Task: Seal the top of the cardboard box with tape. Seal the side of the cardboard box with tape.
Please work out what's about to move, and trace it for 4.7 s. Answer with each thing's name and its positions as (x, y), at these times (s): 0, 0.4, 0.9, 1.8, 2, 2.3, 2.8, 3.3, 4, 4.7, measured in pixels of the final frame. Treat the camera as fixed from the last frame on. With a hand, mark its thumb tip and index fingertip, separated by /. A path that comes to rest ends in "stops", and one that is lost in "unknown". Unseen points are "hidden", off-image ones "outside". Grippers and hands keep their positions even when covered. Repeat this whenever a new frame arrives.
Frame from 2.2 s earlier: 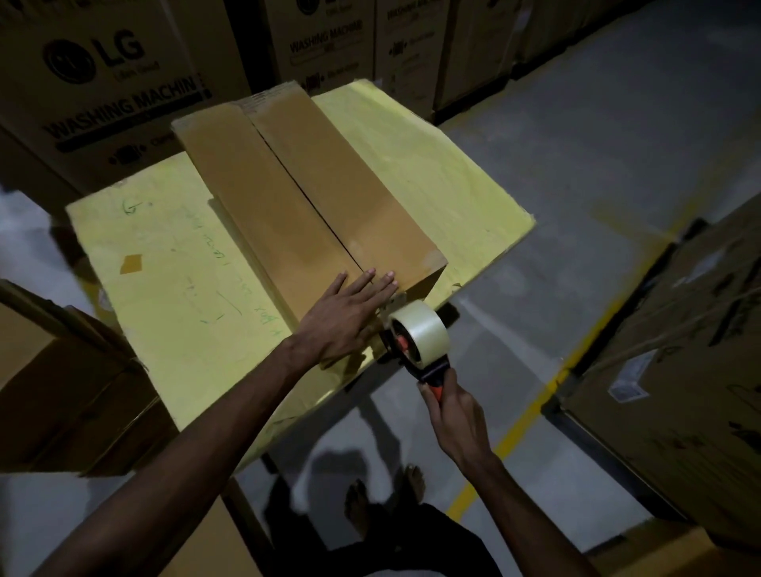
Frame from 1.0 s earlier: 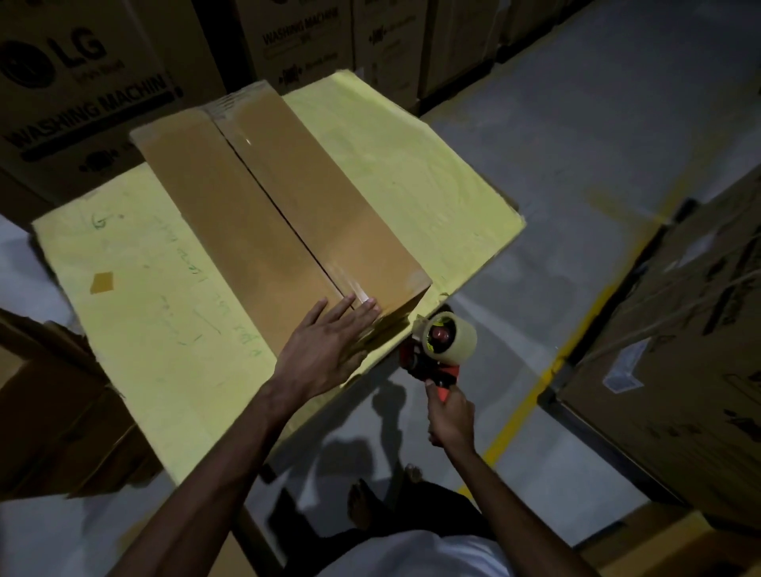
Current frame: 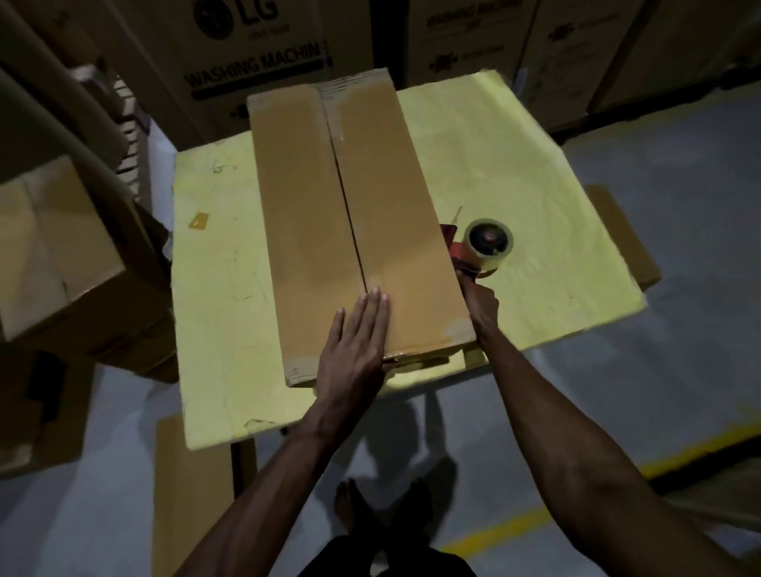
long brown cardboard box: (347, 214) (347, 219) (337, 202) (329, 184) stops
red tape dispenser with clear tape roll: (471, 258) (479, 265) (502, 266) (404, 209) (404, 203) (403, 188) (404, 183) (403, 174) (302, 190) (242, 229)
left hand: (392, 360)/(378, 296) (386, 356)/(394, 332) (351, 348)/(359, 325) (355, 190)/(342, 154) (367, 142)/(352, 114) (386, 99)/(368, 77) (392, 94)/(376, 66) (327, 205)/(321, 162) (174, 204)/(204, 219) (177, 247)/(190, 252)
right hand: (459, 275)/(458, 303) (465, 289)/(463, 303) (468, 280)/(472, 291) (368, 241)/(383, 254) (365, 237)/(380, 252) (358, 221)/(375, 230) (359, 219)/(374, 215) (362, 211)/(379, 213) (296, 242)/(307, 245) (273, 266)/(281, 248)

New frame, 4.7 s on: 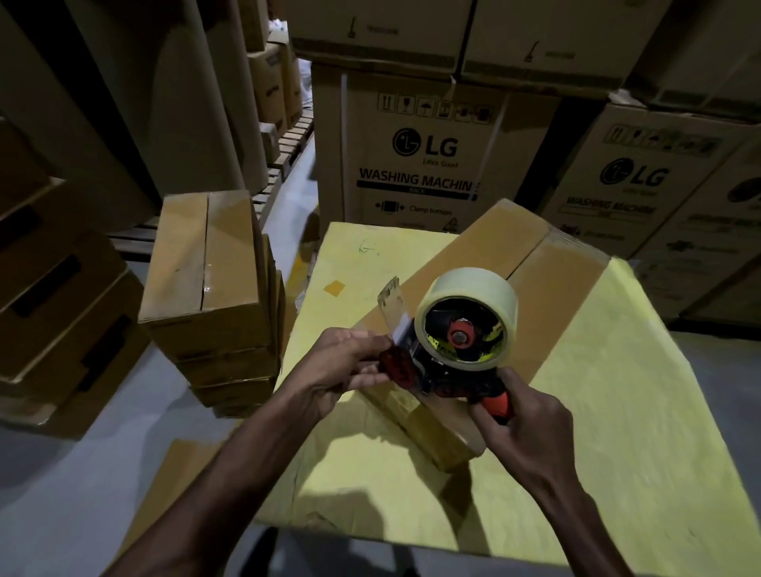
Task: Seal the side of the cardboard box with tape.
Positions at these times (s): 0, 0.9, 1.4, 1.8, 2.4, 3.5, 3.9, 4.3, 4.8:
red tape dispenser with clear tape roll: (454, 355) (412, 316) (371, 316) (365, 323) (358, 330) (376, 331) (385, 342) (371, 339) (370, 355)
left hand: (389, 343)/(392, 349) (343, 349)/(355, 326) (335, 315)/(337, 306) (331, 317)/(337, 313) (326, 343)/(333, 332) (337, 345)/(331, 325) (345, 358)/(361, 324) (325, 354)/(328, 353) (332, 348)/(322, 336)
right hand: (475, 403)/(484, 386) (436, 359)/(447, 334) (397, 359)/(403, 337) (391, 362)/(398, 341) (385, 371)/(396, 349) (399, 385)/(406, 354) (417, 395)/(420, 366) (402, 389)/(406, 362) (406, 405)/(407, 368)

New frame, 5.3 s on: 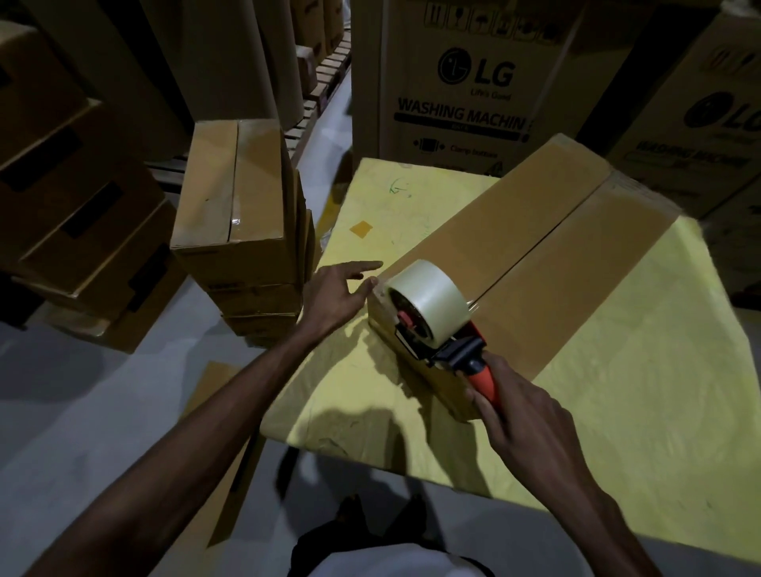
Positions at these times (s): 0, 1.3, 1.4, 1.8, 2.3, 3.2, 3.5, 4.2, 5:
long brown cardboard box: (523, 261) (521, 267) (524, 271) (536, 283) (541, 292) (538, 282) stops
red tape dispenser with clear tape roll: (435, 326) (479, 394) (480, 397) (505, 414) (551, 482) (590, 503) (575, 496) (559, 491) (598, 420)
left hand: (377, 275)/(381, 267) (401, 308)/(403, 283) (424, 338)/(423, 308) (448, 369)/(440, 336) (458, 369)/(445, 323) (502, 415)/(483, 360) (504, 407)/(483, 353) (498, 422)/(477, 358) (501, 415)/(495, 360)
right hand: (468, 393)/(472, 356) (519, 473)/(525, 424) (521, 472)/(528, 424) (538, 468)/(546, 430) (580, 531)/(586, 488) (600, 552)/(612, 514) (587, 541)/(596, 508) (547, 534)/(558, 527) (576, 423)/(548, 438)

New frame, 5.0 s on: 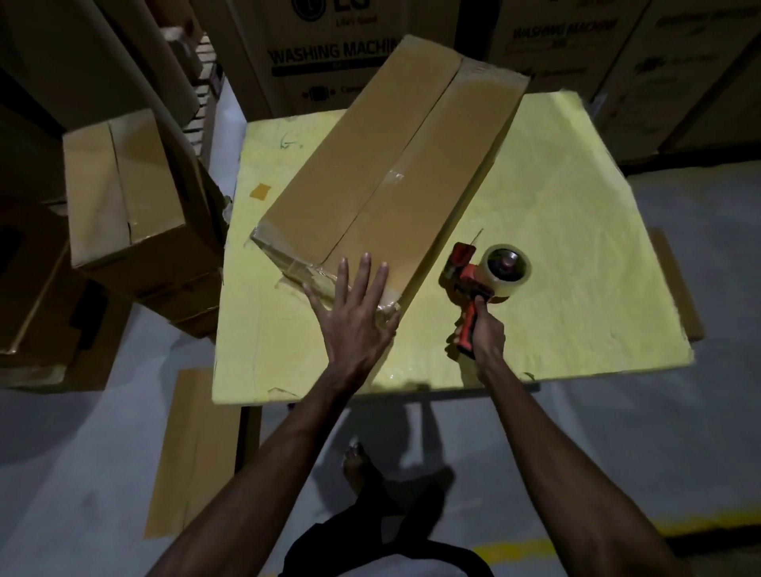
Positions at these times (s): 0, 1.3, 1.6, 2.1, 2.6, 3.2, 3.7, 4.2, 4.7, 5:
long brown cardboard box: (394, 173) (368, 172) (369, 174) (363, 175) stops
red tape dispenser with clear tape roll: (483, 285) (465, 286) stops
left hand: (400, 309)/(379, 263) (255, 220)/(260, 215) (246, 242)/(266, 246) (250, 249)/(269, 215) (263, 250)/(276, 228) (256, 273)/(273, 247) (315, 277)/(314, 272) (273, 250)/(267, 240) (268, 253)/(262, 231) (262, 223)/(263, 210)
right hand: (478, 299)/(460, 320) (379, 297)/(407, 292) (387, 300)/(391, 296) (392, 320)/(387, 277) (368, 310)/(382, 281) (380, 328)/(368, 298) (317, 280)/(335, 279) (359, 297)/(373, 288) (369, 310)/(390, 288) (408, 257)/(435, 256)

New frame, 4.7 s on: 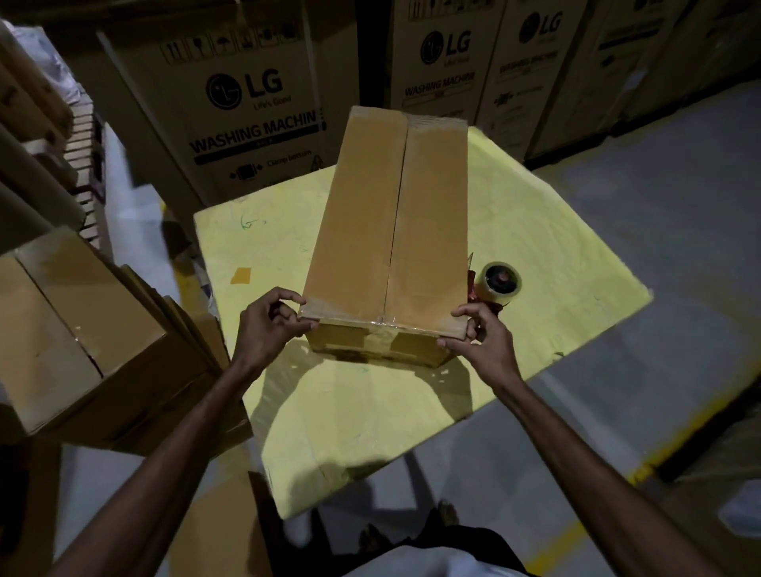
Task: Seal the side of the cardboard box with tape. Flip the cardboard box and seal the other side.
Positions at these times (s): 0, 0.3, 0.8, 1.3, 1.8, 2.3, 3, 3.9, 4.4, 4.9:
long brown cardboard box: (394, 224) (389, 225) (365, 221) (359, 214) (351, 203) (330, 201) (325, 202) (338, 202) (353, 201) (353, 201)
red tape dispenser with clear tape roll: (492, 293) (492, 293) (492, 293) (492, 293) (492, 293) (492, 293) (479, 302) (542, 254) (545, 155) (522, 130)
left hand: (317, 325)/(304, 305) (316, 295)/(296, 285) (277, 255)/(264, 231) (421, 264)/(389, 225) (362, 255)/(360, 221) (271, 263)/(299, 209) (324, 257)/(327, 221) (345, 251)/(332, 223) (507, 153)/(525, 194) (495, 179)/(504, 189)
right hand: (438, 344)/(452, 315) (462, 282)/(474, 276) (362, 297)/(393, 281) (435, 144)/(460, 126) (451, 147)/(470, 164) (442, 210)/(454, 241) (476, 328)/(502, 329) (546, 282)/(559, 280) (550, 193)/(561, 176) (527, 169)/(538, 143)

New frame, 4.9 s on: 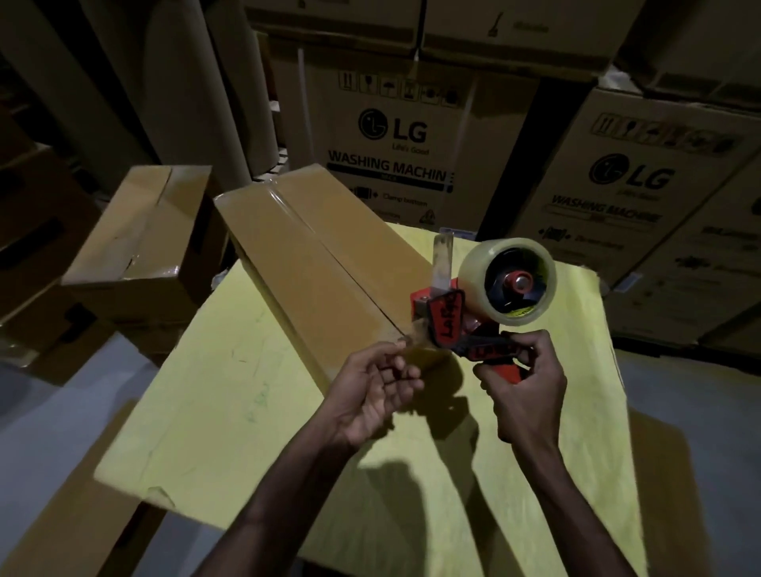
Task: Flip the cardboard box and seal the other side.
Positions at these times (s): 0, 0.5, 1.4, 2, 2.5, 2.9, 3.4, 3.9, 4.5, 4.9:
red tape dispenser with clear tape roll: (482, 318) (468, 314) (383, 298) (358, 323) (343, 352) (340, 348) (342, 359) (338, 354) (334, 333) (350, 365)
left hand: (409, 348)/(407, 366) (400, 339)/(406, 337) (321, 366)/(332, 363) (334, 391)/(340, 380) (331, 398)/(331, 391) (325, 395)/(325, 387) (329, 406)/(309, 393) (340, 409)/(333, 403) (352, 396)/(337, 395) unknown
right hand: (474, 364)/(504, 345) (460, 355)/(492, 341) (404, 330)/(419, 297) (402, 333)/(383, 281) (405, 338)/(365, 309) (401, 333)/(364, 302) (398, 342)/(373, 319) (396, 341)/(376, 315) (395, 329)/(380, 306) (403, 354)/(386, 330)

